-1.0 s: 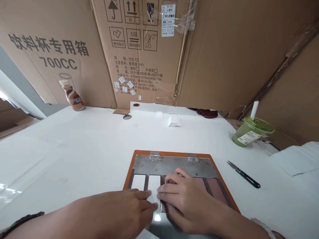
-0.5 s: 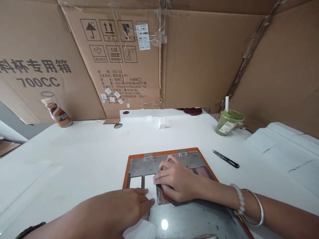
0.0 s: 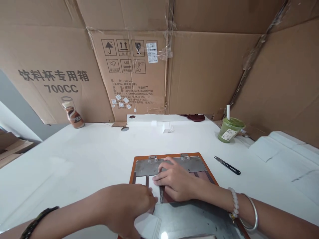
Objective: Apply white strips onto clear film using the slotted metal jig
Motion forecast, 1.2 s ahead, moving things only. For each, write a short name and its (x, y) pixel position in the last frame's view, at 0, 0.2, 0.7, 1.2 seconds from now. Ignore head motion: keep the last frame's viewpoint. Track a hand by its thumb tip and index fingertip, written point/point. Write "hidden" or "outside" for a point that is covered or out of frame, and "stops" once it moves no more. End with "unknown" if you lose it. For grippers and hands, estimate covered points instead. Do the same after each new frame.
stack of white strips: hidden (150, 211) (181, 168) (173, 167)
right hand: (165, 187)/(154, 189) (173, 173)/(156, 168) (180, 155)/(174, 140) (182, 143)/(185, 139)

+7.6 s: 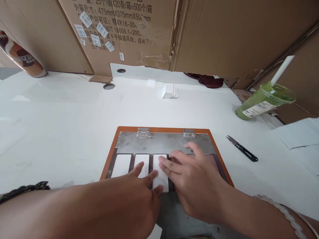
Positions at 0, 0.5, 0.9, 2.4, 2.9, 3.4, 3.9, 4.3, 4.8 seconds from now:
stack of white strips: hidden hidden (142, 237) outside outside outside (177, 234) (178, 220) (176, 220)
right hand: (173, 182)/(161, 168) (169, 186)/(150, 177) (203, 163)/(185, 149) (189, 153)/(183, 155) (186, 152)/(180, 155) (185, 153)/(180, 156) (188, 154)/(180, 156) (192, 155)/(176, 156) (192, 169)/(185, 176)

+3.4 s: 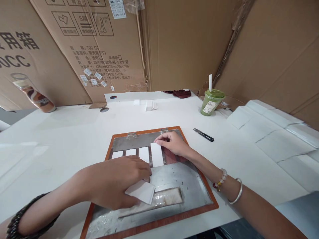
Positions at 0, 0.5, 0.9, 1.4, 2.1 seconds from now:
stack of white strips: (141, 191) (148, 182) (151, 179) (150, 178) (149, 167)
left hand: (140, 203)/(151, 189) (148, 193)/(157, 175) (149, 187)/(157, 168) (147, 188)/(157, 170) (149, 179)/(156, 163)
right hand: (157, 142)/(154, 145) (160, 143)/(155, 146) (164, 144)/(153, 147) (163, 151)/(159, 157) (163, 143)/(154, 144)

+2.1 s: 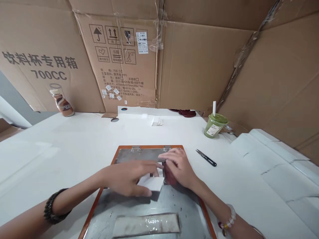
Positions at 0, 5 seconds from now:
right hand: (168, 160)/(159, 160) (181, 168)/(178, 173)

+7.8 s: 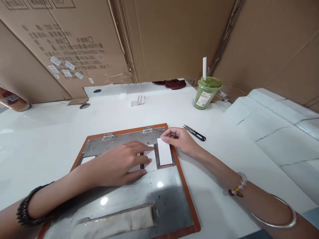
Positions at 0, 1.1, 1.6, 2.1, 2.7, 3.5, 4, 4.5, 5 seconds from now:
white strip: (164, 151) (160, 142) (175, 127) (169, 137) (164, 154) stops
left hand: (145, 171)/(149, 167) (155, 150)/(149, 159) (135, 105)/(124, 114) (120, 110)/(120, 111) (161, 207)/(151, 201) (157, 203)/(149, 202) (161, 181)/(165, 166) (158, 177)/(167, 164) (162, 174)/(163, 167)
right hand: (161, 138)/(162, 140) (170, 128)/(170, 133) (184, 117)/(185, 120) (175, 123)/(176, 127) (161, 141)/(162, 142) (162, 141)/(163, 141) (170, 139)/(160, 141) (176, 141)/(160, 142) (174, 145)/(165, 151)

